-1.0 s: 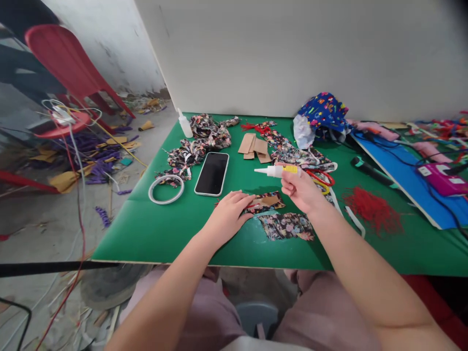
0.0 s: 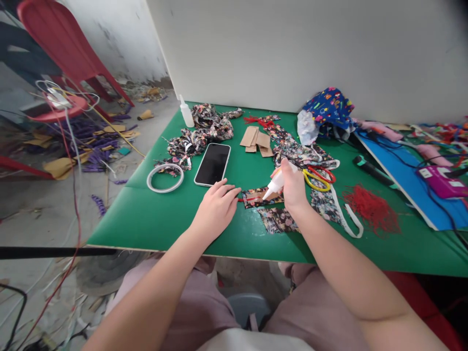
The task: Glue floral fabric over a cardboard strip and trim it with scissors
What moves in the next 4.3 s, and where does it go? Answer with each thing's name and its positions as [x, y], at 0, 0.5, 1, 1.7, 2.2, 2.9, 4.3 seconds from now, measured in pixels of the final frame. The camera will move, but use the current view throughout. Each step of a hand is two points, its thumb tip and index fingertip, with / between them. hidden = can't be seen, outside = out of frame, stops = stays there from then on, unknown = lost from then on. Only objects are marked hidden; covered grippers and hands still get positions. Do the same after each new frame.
white glue bottle with yellow label: [279, 179] [274, 180] [274, 177] [280, 175] [282, 171] [277, 174] [319, 177]
left hand: [237, 199]/[242, 191] [253, 197]/[255, 188] [269, 194]/[266, 189] [261, 186]/[264, 181] [261, 181]/[266, 173] [266, 187]/[269, 184] [309, 197]/[314, 178]
right hand: [283, 159]/[275, 178] [273, 165]/[267, 180] [265, 172]/[261, 176] [289, 156]/[271, 170] [297, 150]/[279, 169] [285, 154]/[272, 173] [340, 158]/[317, 162]

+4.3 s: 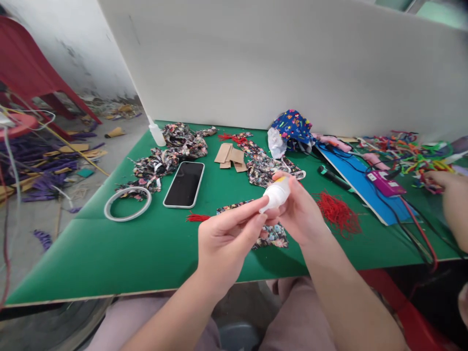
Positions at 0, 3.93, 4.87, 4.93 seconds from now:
white glue bottle with yellow label: [278, 193] [329, 217] stops
left hand: [265, 216]/[266, 197] [249, 202]/[254, 202] [238, 206]/[253, 204] [237, 206]/[253, 206]
right hand: [291, 175]/[276, 178] [313, 235]/[344, 202] unknown

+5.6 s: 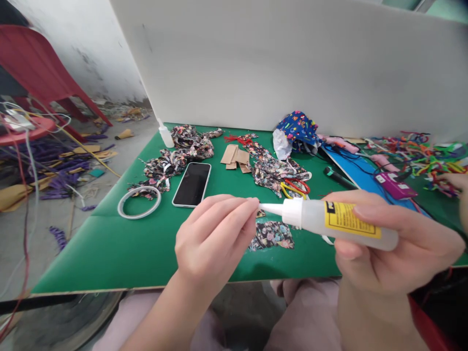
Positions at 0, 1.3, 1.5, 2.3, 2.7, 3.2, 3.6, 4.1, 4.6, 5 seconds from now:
white glue bottle with yellow label: [338, 219] hidden hidden [340, 217] [334, 214] [326, 215] [324, 206] [316, 199] [316, 196] [313, 200]
left hand: [249, 211]/[260, 208] [242, 213]/[253, 213] [240, 218]/[250, 210] [245, 208]/[255, 211] [245, 208]/[254, 208] [244, 205]/[252, 208] [245, 206]/[252, 212] [244, 204]/[250, 208] [250, 207]/[256, 204] [245, 206]/[251, 208]

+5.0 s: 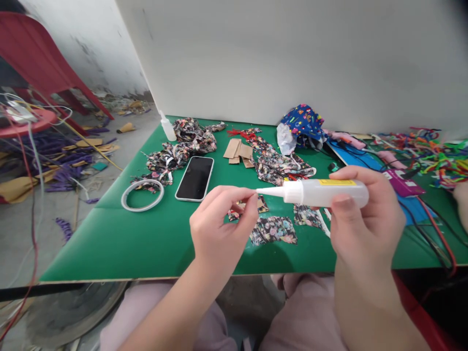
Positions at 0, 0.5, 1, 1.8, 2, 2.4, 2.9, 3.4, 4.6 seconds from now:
white glue bottle with yellow label: [322, 193] [319, 192] [314, 189] [315, 180] [311, 181] [304, 181] [296, 182] [299, 182] [302, 183]
left hand: [250, 198]/[257, 200] [252, 199]/[257, 203] [271, 201]/[271, 196] [273, 210]/[280, 205] [270, 208]/[277, 207] [266, 205]/[271, 207] [266, 207]/[272, 206] [270, 204]/[266, 202] [260, 202]/[264, 205]
right hand: [332, 194]/[334, 177] [329, 186]/[326, 177] [336, 187]/[314, 174] [306, 170]/[301, 183] [304, 170]/[298, 184] [300, 168]/[296, 188] [297, 168]/[294, 188] [296, 170]/[291, 189] [294, 173]/[289, 185]

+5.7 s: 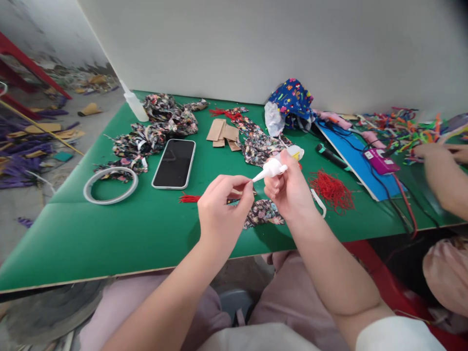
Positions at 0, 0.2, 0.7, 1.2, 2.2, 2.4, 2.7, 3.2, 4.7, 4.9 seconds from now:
white glue bottle with yellow label: [281, 163] [282, 162] [278, 164] [279, 166] [270, 176] [270, 173] [277, 175] [292, 178] [297, 175] [301, 177]
left hand: [248, 184]/[252, 186] [246, 185]/[250, 188] [245, 185]/[250, 186] [237, 176]/[235, 182] [258, 189]/[266, 180] [252, 181]/[250, 170] [249, 186]/[252, 167] [244, 183]/[248, 168] [260, 197]/[267, 174] [262, 199]/[268, 177]
right hand: [283, 146]/[275, 170] [283, 147]/[276, 170] [285, 144]/[278, 170] [283, 150]/[273, 166] [282, 152]/[258, 177] [294, 162]/[257, 168] [299, 164]/[267, 177] [308, 175]/[277, 171] [308, 180]/[290, 161] [311, 187]/[295, 163]

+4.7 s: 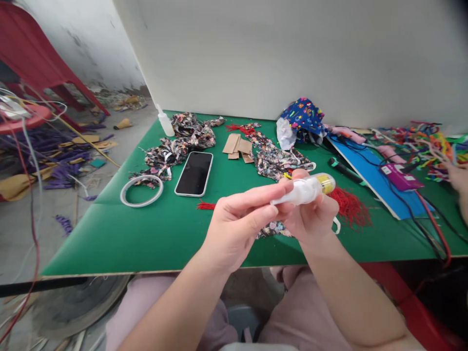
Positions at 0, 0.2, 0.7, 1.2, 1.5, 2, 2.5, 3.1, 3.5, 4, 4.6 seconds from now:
white glue bottle with yellow label: [309, 189] [313, 192] [315, 187] [300, 163] [288, 166] [282, 172] [279, 174] [277, 175] [276, 176] [288, 172] [281, 179]
left hand: [277, 207]/[283, 188] [278, 209]/[285, 191] [256, 185]/[253, 181] [220, 165]/[221, 168] [226, 175]/[229, 172] [226, 169]/[228, 163] [230, 171]/[232, 168] [252, 210]/[248, 195] [253, 208]/[249, 193] [223, 187]/[232, 184] [222, 191]/[232, 192]
right hand: [319, 194]/[302, 177] [322, 200]/[306, 178] [311, 197]/[301, 177] [292, 157]/[289, 164] [277, 160]/[278, 165] [273, 165]/[278, 174] [270, 169]/[275, 179] [270, 169]/[273, 180] [269, 169]/[272, 179] [273, 167]/[277, 163] [281, 160]/[273, 175]

